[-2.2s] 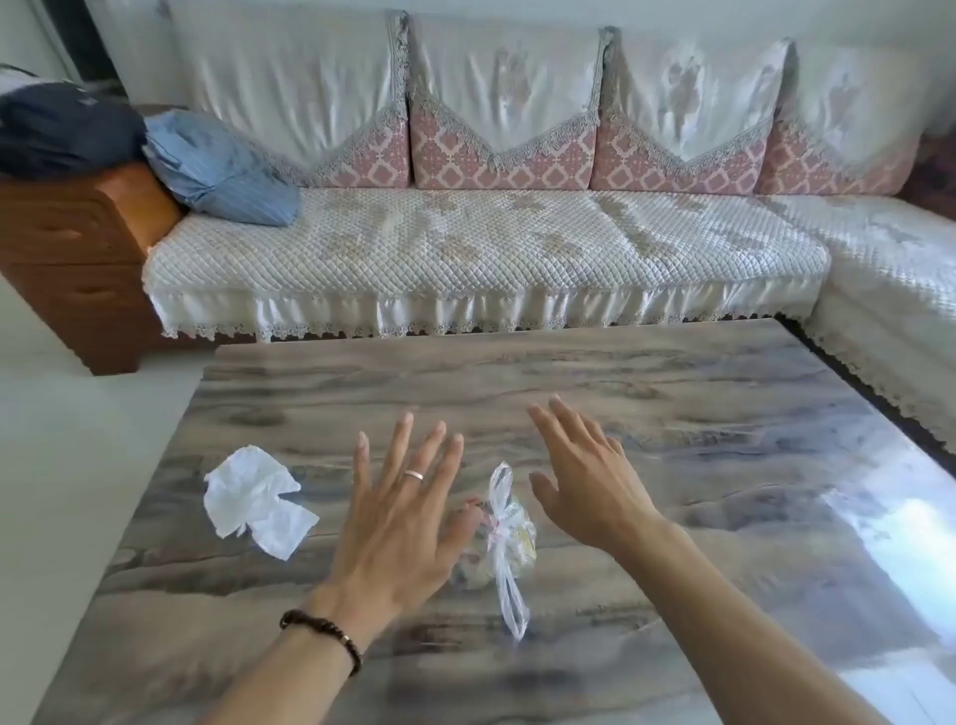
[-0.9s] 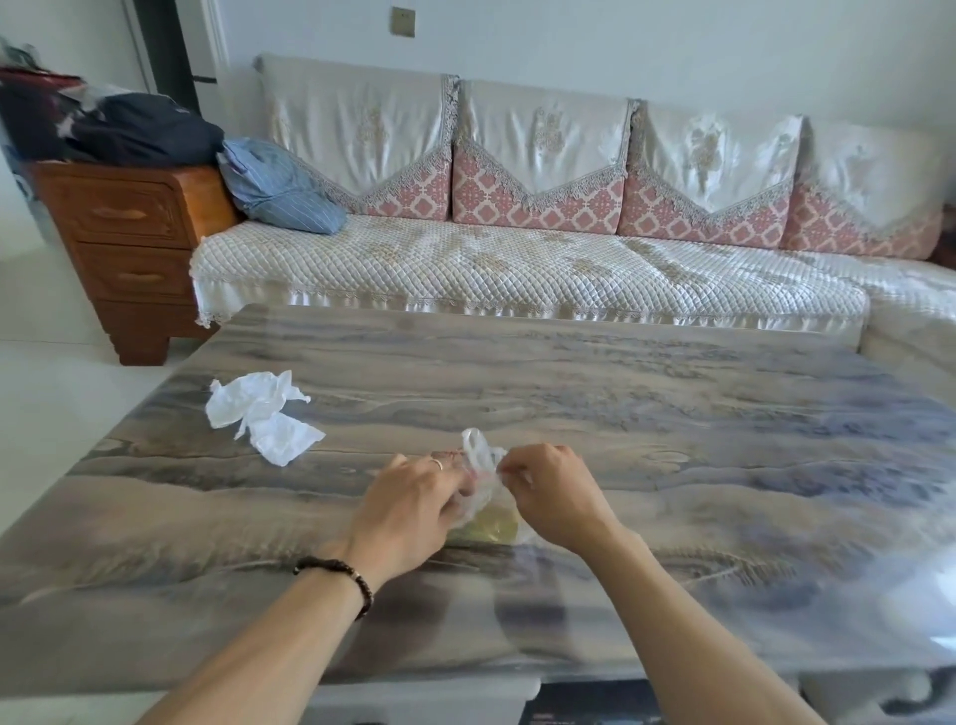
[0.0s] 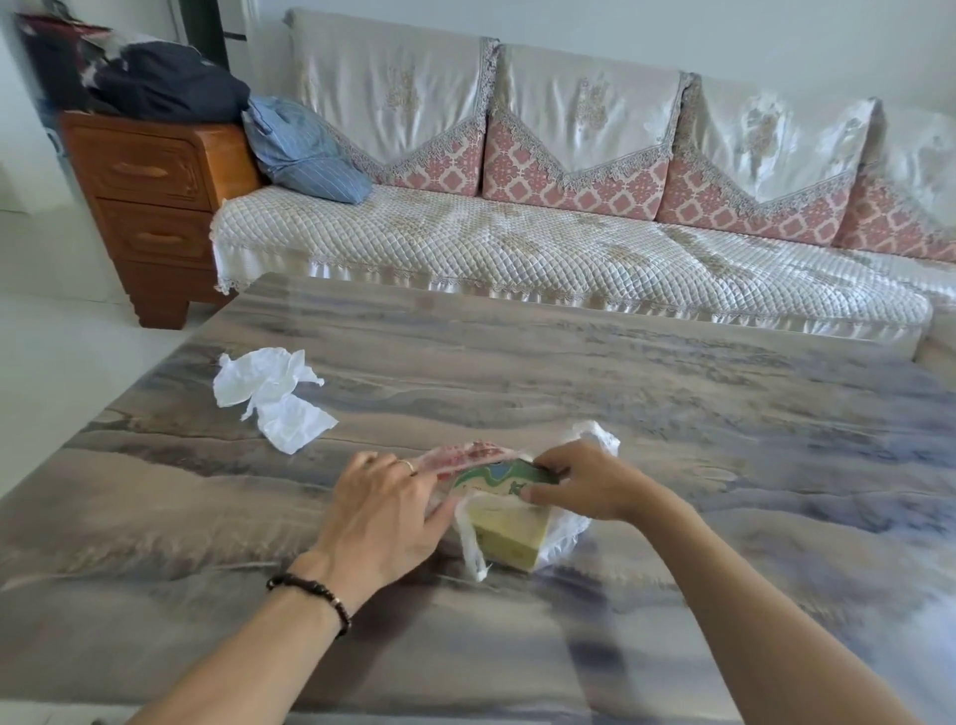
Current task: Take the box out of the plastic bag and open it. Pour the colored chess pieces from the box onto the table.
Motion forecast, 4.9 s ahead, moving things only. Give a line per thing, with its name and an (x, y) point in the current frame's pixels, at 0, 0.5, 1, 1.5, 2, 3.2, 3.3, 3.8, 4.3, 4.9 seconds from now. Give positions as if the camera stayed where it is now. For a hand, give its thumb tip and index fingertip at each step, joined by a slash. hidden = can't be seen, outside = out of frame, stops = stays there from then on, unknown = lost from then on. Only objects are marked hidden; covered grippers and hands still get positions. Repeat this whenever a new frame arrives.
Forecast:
clear plastic bag with red print: (515, 501) (509, 519) (435, 459) (368, 370) (321, 347) stops
yellow printed box lid: (505, 505) (496, 516) (493, 398) (457, 382) (439, 500) (391, 465) (382, 457) (337, 435) (293, 424) (293, 424)
white cardboard box tray: hidden hidden hidden hidden hidden (369, 548) (356, 552) (339, 555) (336, 545) (298, 559)
bunch of colored cone chess pieces: hidden hidden hidden hidden hidden (377, 537) (359, 542) (342, 542) (342, 542) (308, 561)
crumpled white tissue: (272, 396) (272, 396) (272, 396) (251, 374) (188, 367) stops
left hand: (467, 492)/(433, 502) (486, 560)/(464, 449) (393, 470)/(376, 422) (384, 430)/(375, 414) (402, 566)/(371, 439) (372, 579)/(356, 463) (390, 596)/(355, 459) (377, 603)/(320, 462) (358, 587)/(314, 463) (292, 571)/(280, 485)
right hand: (522, 493)/(534, 487) (496, 523)/(507, 503) (498, 384)/(498, 395) (460, 366)/(459, 377) (437, 478)/(424, 474) (389, 494)/(404, 492) (378, 480)/(410, 498) (383, 421)/(389, 448) (399, 461)/(402, 504) (297, 515)/(315, 508)

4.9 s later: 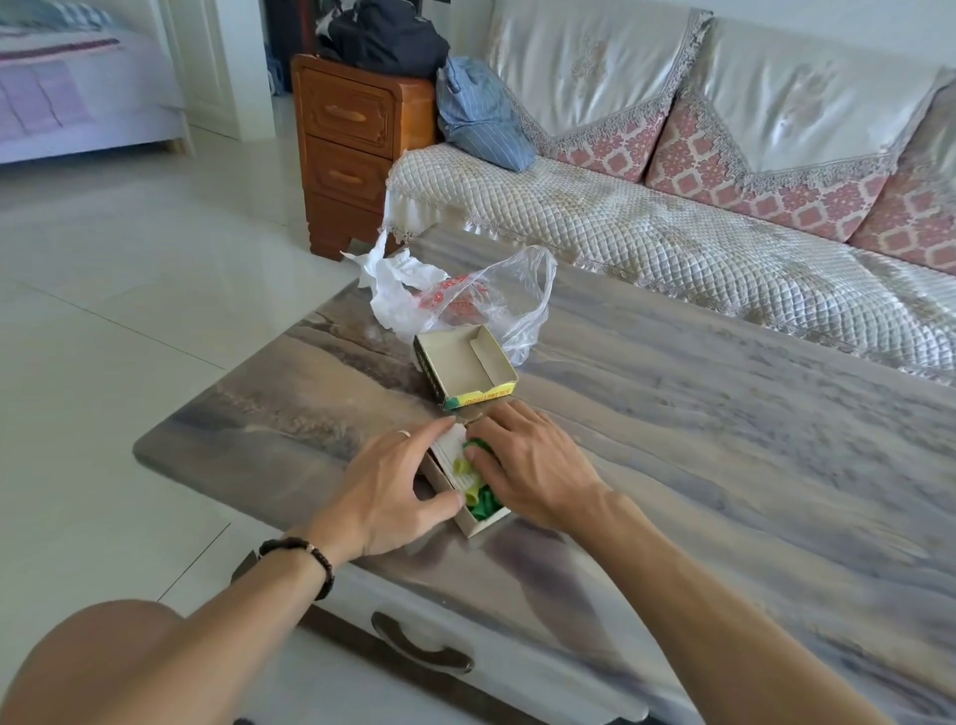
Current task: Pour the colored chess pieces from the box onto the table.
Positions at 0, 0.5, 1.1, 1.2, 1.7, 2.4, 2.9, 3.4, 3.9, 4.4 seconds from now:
white cardboard box tray: (469, 481) (475, 482) (499, 481) (496, 480) (496, 480) (496, 480) (475, 478) (468, 480) (472, 475) (476, 474)
bunch of colored cone chess pieces: (480, 486) (485, 493) (512, 477) (510, 480) (497, 483) (482, 482) (473, 481) (469, 479) (472, 474) (480, 471)
small white paper slip: (451, 453) (451, 453) (479, 471) (484, 469) (514, 421) (554, 433) stops
left hand: (462, 490)/(453, 413) (463, 490)/(462, 417) (497, 488)/(511, 434) (506, 480)/(507, 450) (540, 425)/(503, 424) (576, 402)/(578, 377) (467, 447)/(482, 414) (456, 430)/(465, 406) (454, 421)/(467, 401) (469, 425)/(470, 403)
right hand: (469, 443)/(478, 443) (472, 409)/(498, 441) (576, 416)/(587, 446) (586, 412)/(593, 444) (621, 408)/(608, 441) (630, 411)/(610, 440) (501, 442)/(501, 447) (467, 428)/(490, 449) (475, 402)/(508, 449) (525, 404)/(550, 436)

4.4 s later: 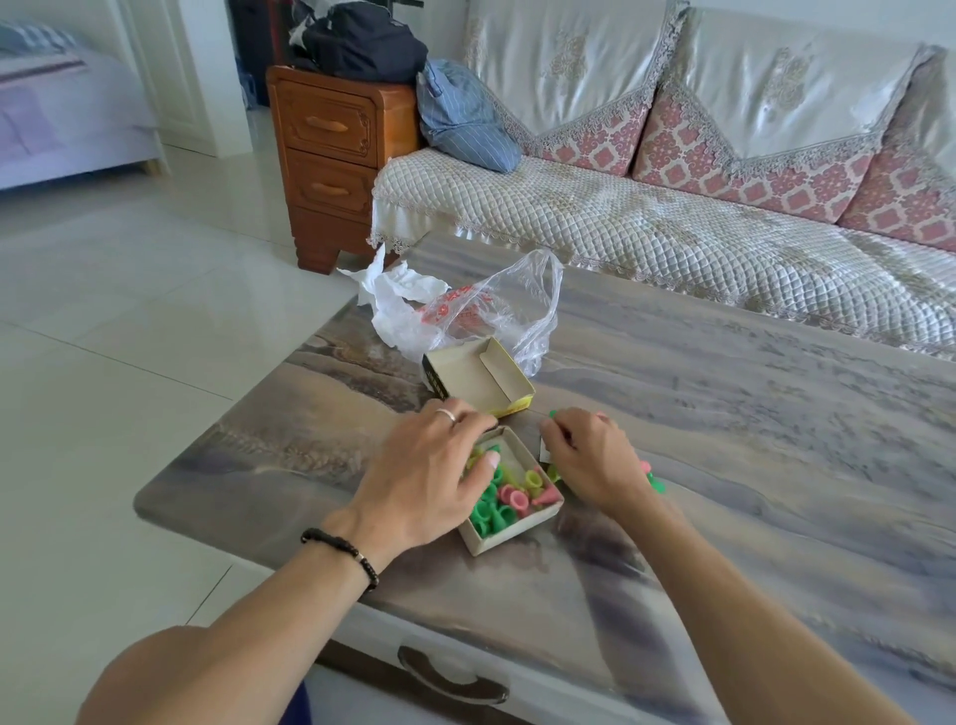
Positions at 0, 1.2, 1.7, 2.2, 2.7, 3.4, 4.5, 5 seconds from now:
white cardboard box tray: (505, 493) (505, 493) (505, 493) (483, 495) (476, 490) (455, 464) (412, 446) (435, 459)
bunch of colored cone chess pieces: (508, 495) (509, 498) (516, 486) (473, 498) (473, 493) (470, 472) (596, 462) (583, 448)
left hand: (495, 448)/(491, 423) (592, 409)/(570, 422) (509, 423)/(524, 412) (441, 452)/(470, 416) (433, 446)/(464, 421) (448, 458)/(440, 470) (576, 439)/(546, 443) (462, 487)/(439, 402)
right hand: (546, 418)/(576, 450) (638, 453)/(634, 471) (592, 457)/(582, 454) (483, 459)/(500, 483) (476, 405)/(507, 457) (514, 411)/(534, 442) (615, 455)/(604, 462) (532, 436)/(526, 442)

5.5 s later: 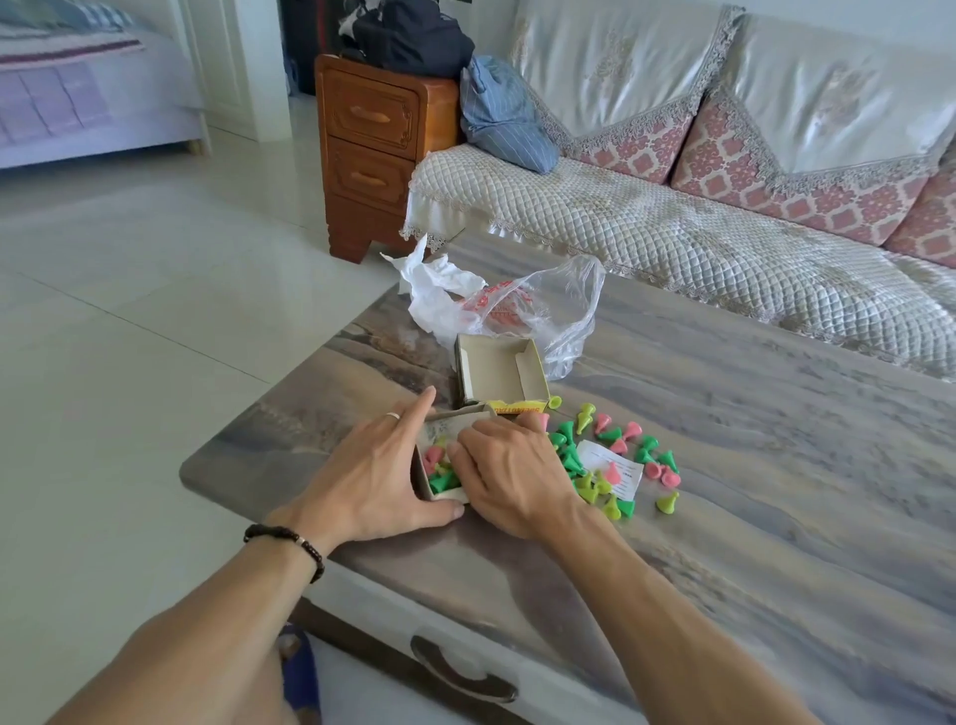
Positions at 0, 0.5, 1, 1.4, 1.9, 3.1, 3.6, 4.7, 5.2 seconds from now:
white cardboard box tray: (457, 454) (464, 464) (480, 460) (492, 465) (492, 465) (471, 455) (472, 452) (470, 458) (469, 460)
bunch of colored cone chess pieces: (609, 460) (609, 460) (609, 460) (609, 460) (591, 449) stops
left hand: (467, 508)/(432, 375) (473, 508)/(444, 380) (488, 506)/(479, 419) (496, 460)/(470, 474) (565, 387)/(511, 410) (478, 522)/(453, 371) (475, 513)/(453, 367) stops
right hand: (460, 437)/(485, 463) (490, 387)/(511, 437) (537, 408)/(548, 433) (527, 444)/(535, 458) (589, 435)/(593, 459) (467, 466)/(455, 476) (446, 439)/(480, 476) (476, 468)/(449, 456) (449, 484)/(449, 480)

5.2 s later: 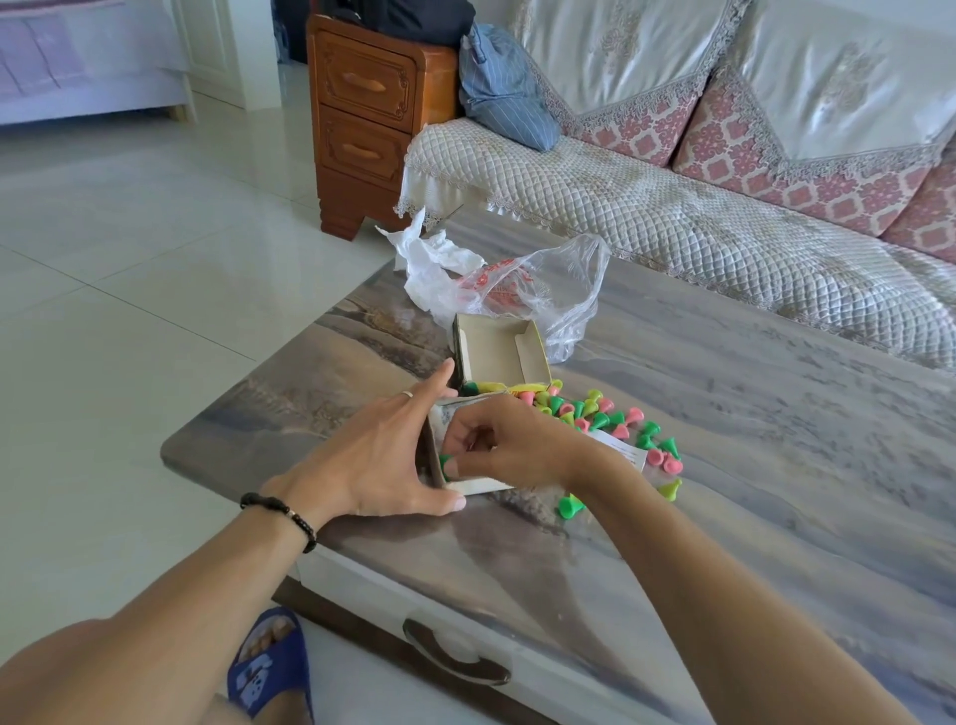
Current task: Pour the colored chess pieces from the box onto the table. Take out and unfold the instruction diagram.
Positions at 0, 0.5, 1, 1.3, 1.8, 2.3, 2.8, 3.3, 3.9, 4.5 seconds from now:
white sheet with checkers diagram: (456, 422) (456, 422) (468, 433) (506, 377) (695, 343) (942, 477) outside outside outside outside
left hand: (472, 501)/(456, 349) (477, 499)/(456, 347) (475, 492)/(451, 350) (462, 481)/(439, 345) (631, 366)/(628, 292) (868, 451)/(836, 369) (905, 509)/(909, 529) (864, 483)/(893, 509) (843, 498)/(848, 504) (845, 483)/(867, 496)
right hand: (447, 468)/(447, 463) (513, 394)/(511, 382) (487, 400)/(486, 402) (550, 369)/(553, 384) (722, 328)/(719, 346) (878, 440)/(870, 459) (936, 501)/(915, 511) outside/(947, 527) (893, 534)/(877, 558) (920, 526)/(931, 561)

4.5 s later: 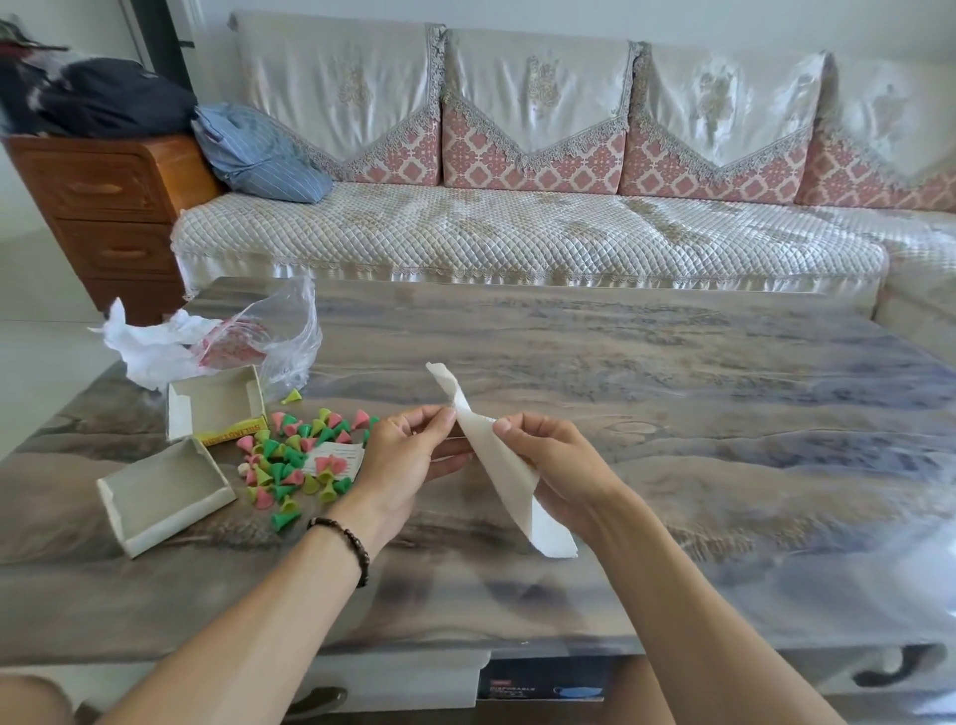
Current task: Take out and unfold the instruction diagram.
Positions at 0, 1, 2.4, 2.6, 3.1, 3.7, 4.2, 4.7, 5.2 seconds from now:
white sheet with checkers diagram: (505, 466) (499, 457) (511, 462) (555, 495) (579, 444) (605, 371) (581, 444) (595, 461) (572, 473)
left hand: (453, 412)/(471, 415) (465, 404)/(476, 415) (500, 396)/(470, 332) (532, 390)/(528, 362) (507, 344)/(510, 354) (528, 280)/(517, 293) (495, 389)/(496, 397) (535, 363)/(504, 343) (548, 424)/(542, 393)
right hand: (491, 424)/(493, 446) (500, 402)/(497, 421) (567, 384)/(558, 408) (585, 370)/(582, 419) (626, 396)/(633, 404) (634, 286)/(661, 317) (642, 374)/(632, 372) (658, 358)/(670, 368) (654, 409)/(660, 415)

